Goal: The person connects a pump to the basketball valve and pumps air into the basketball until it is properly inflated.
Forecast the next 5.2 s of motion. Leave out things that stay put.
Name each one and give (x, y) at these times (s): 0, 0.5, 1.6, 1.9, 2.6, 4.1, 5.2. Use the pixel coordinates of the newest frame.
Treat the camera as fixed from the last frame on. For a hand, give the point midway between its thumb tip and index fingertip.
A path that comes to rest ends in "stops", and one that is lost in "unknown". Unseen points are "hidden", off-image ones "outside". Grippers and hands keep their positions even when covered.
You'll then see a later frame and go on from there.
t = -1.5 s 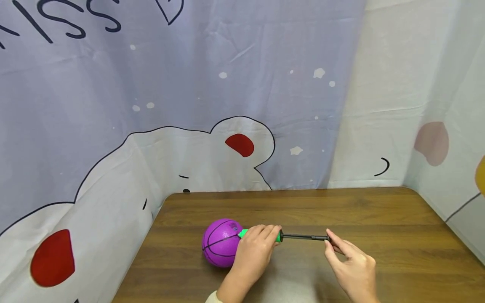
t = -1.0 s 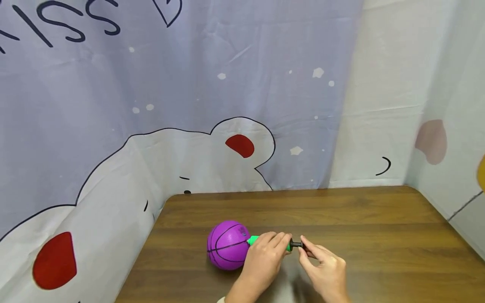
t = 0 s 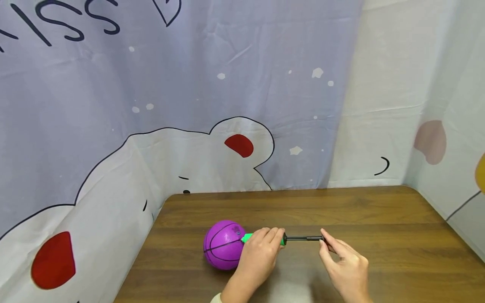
right hand: (318, 235) (303, 239) (313, 236) (299, 239) (325, 234) stops

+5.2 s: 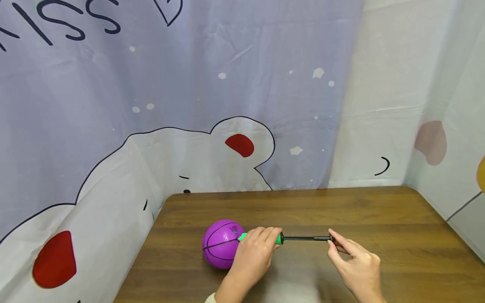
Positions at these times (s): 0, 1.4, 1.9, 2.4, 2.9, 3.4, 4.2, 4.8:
green hand pump with black plunger: (264, 238) (264, 238) (272, 245) (263, 238) (272, 245) stops
left hand: (277, 236) (277, 236) (288, 241) (277, 235) (288, 242) (286, 247) (271, 242) (246, 237)
right hand: (326, 235) (326, 235) (299, 240) (326, 236) (304, 241) (295, 245) stops

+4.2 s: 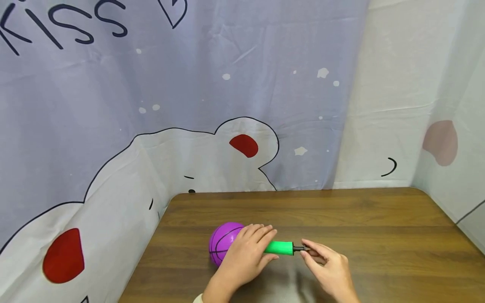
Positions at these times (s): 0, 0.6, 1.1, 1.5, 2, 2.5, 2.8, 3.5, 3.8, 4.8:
green hand pump with black plunger: (274, 247) (276, 248) (277, 249) (278, 247) (280, 249) (277, 240) (278, 239) (282, 241) (286, 242) (316, 243)
left hand: (274, 242) (250, 237) (248, 242) (248, 242) (250, 242) stops
right hand: (298, 245) (301, 246) (302, 246) (300, 245) (284, 247) (279, 237) (271, 239) (276, 237) (278, 238) (304, 238)

